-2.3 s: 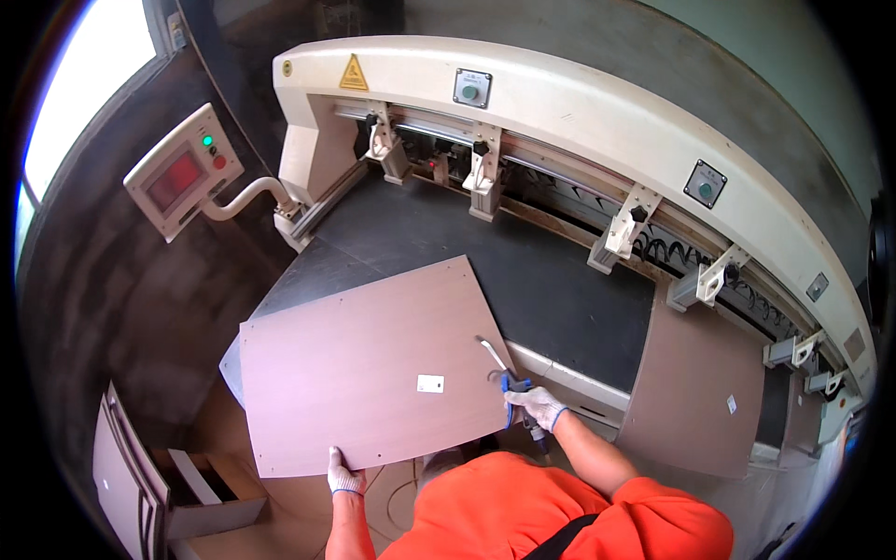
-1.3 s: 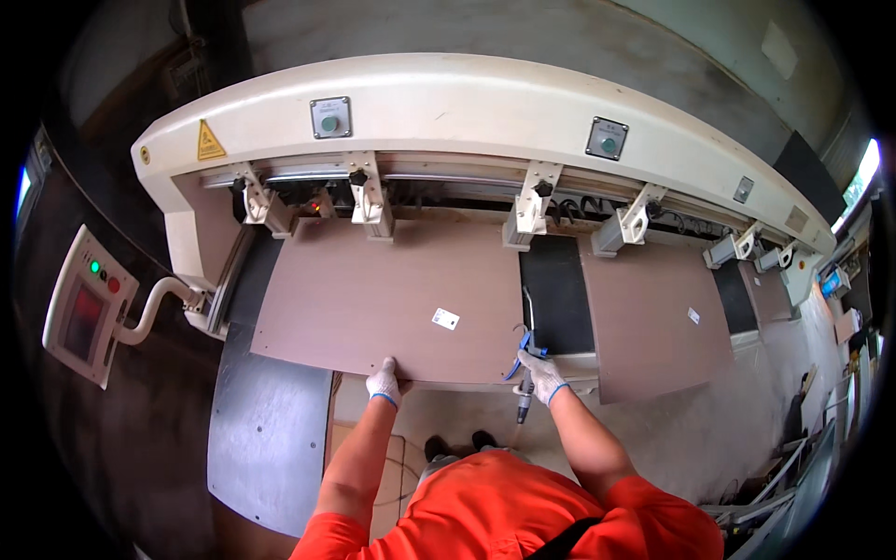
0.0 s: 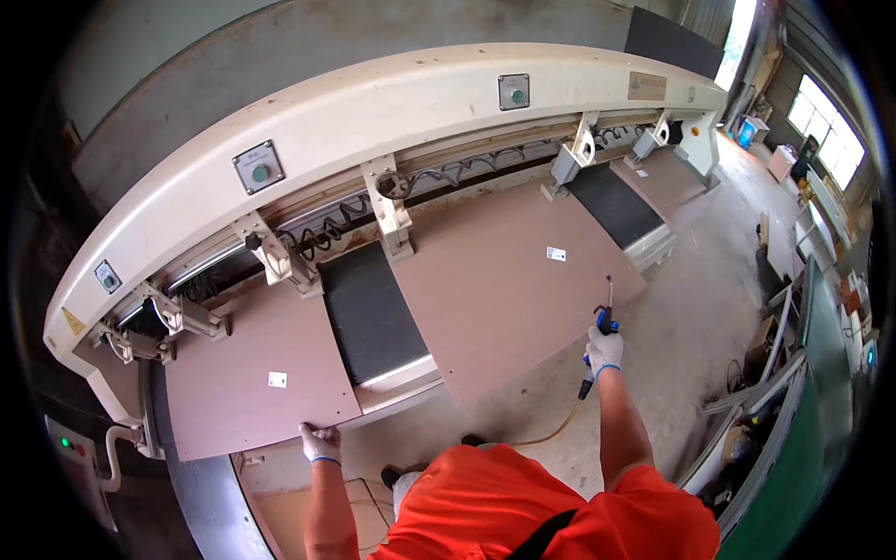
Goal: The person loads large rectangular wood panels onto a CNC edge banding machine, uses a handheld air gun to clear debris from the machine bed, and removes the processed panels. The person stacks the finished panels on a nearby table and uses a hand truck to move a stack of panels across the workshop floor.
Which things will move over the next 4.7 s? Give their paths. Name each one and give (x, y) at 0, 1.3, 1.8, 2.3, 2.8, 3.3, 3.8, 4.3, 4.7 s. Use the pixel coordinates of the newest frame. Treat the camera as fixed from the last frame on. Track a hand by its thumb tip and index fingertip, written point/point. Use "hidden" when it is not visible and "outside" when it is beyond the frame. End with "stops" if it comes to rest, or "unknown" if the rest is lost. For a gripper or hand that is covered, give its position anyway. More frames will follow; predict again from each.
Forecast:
blue air gun with hose: (603, 323) (566, 455) (539, 360) (578, 401) (590, 409) (561, 430) (594, 468) (504, 406) (523, 345)
left hand: (300, 423)/(314, 426) (577, 529)/(577, 526) (607, 484)/(609, 486) (645, 467)/(648, 466) (649, 454)/(649, 453) (667, 443)/(665, 439) (690, 447)/(690, 444) (638, 482)/(642, 479) (548, 509)/(550, 510)
right hand: (584, 330)/(583, 340) (581, 458)/(570, 453) (550, 373)/(552, 369) (588, 403)/(573, 403) (596, 396)/(586, 398) (573, 416)/(564, 415) (603, 462)/(600, 455) (508, 422)/(520, 418) (524, 358)/(531, 359)

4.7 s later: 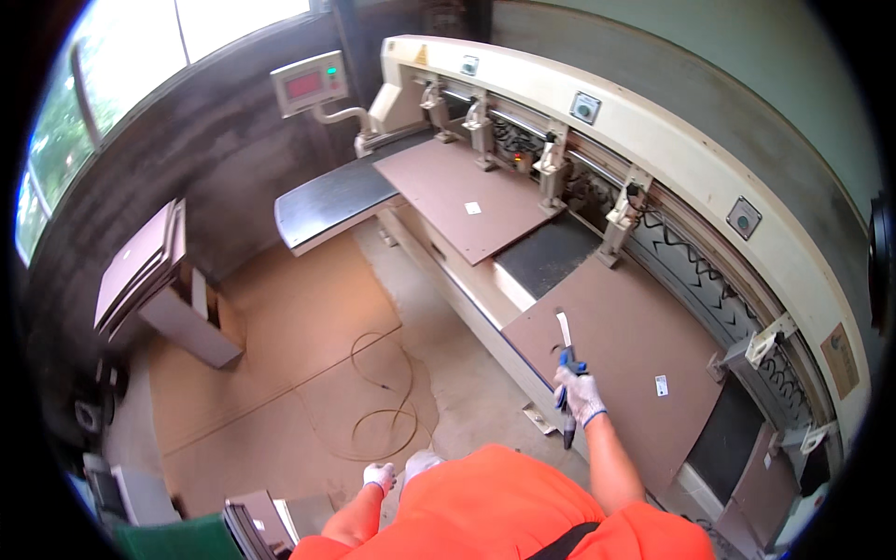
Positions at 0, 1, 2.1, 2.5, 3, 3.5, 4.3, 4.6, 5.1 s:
pinkish-brown wood panel with white label: (462, 196) (452, 192) (460, 192) (462, 195) (461, 193) (408, 195) (401, 176) stops
blue air gun with hose: (570, 365) (507, 379) (521, 375) (532, 370) (541, 333) (470, 250) (440, 207) (443, 195) (477, 97)
left hand: (391, 465)/(390, 468) (479, 258)/(478, 266) (478, 263)/(477, 270) (475, 266)/(475, 270) (483, 268)/(483, 271) (333, 279)/(337, 281) (360, 247)/(361, 250) (360, 241)/(361, 245) (362, 236)/(363, 239)
right hand: (558, 369)/(559, 379) (492, 386)/(493, 392) (503, 377)/(503, 385) (519, 376)/(518, 386) (529, 333)/(530, 349) (459, 253)/(459, 263) (434, 205)/(432, 213) (438, 188)/(442, 199) (473, 102)/(486, 106)

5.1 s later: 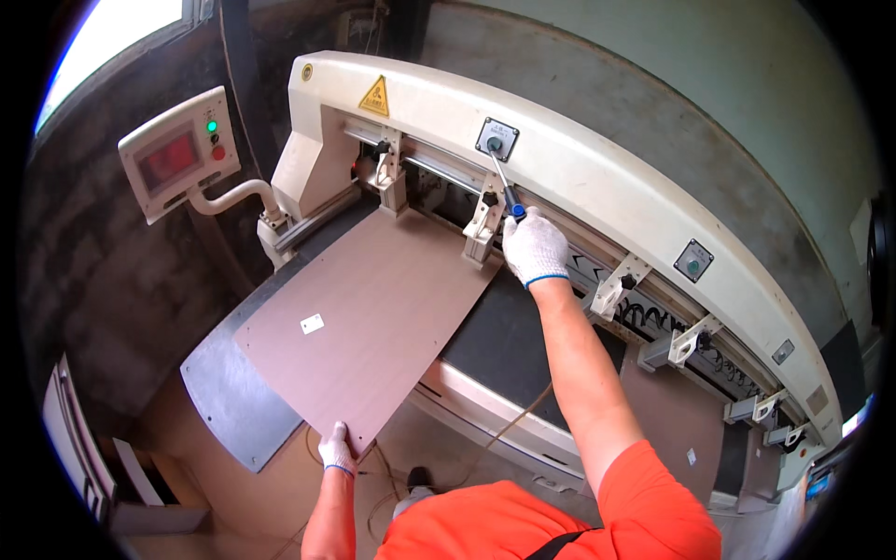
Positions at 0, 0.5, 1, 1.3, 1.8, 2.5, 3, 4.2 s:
blue air gun with hose: (514, 207) (529, 406) (581, 459) (606, 460) (605, 454) (551, 530) outside (528, 550)
left hand: (340, 420)/(337, 416) (336, 421)/(336, 419) (344, 435)/(319, 431) (437, 531)/(430, 533) outside outside outside outside
right hand: (511, 220)/(528, 224) (529, 414)/(539, 414) (578, 466)/(582, 474) (600, 459)/(598, 466) (604, 449)/(599, 458) (546, 540)/(550, 538) outside (533, 559)/(531, 547)

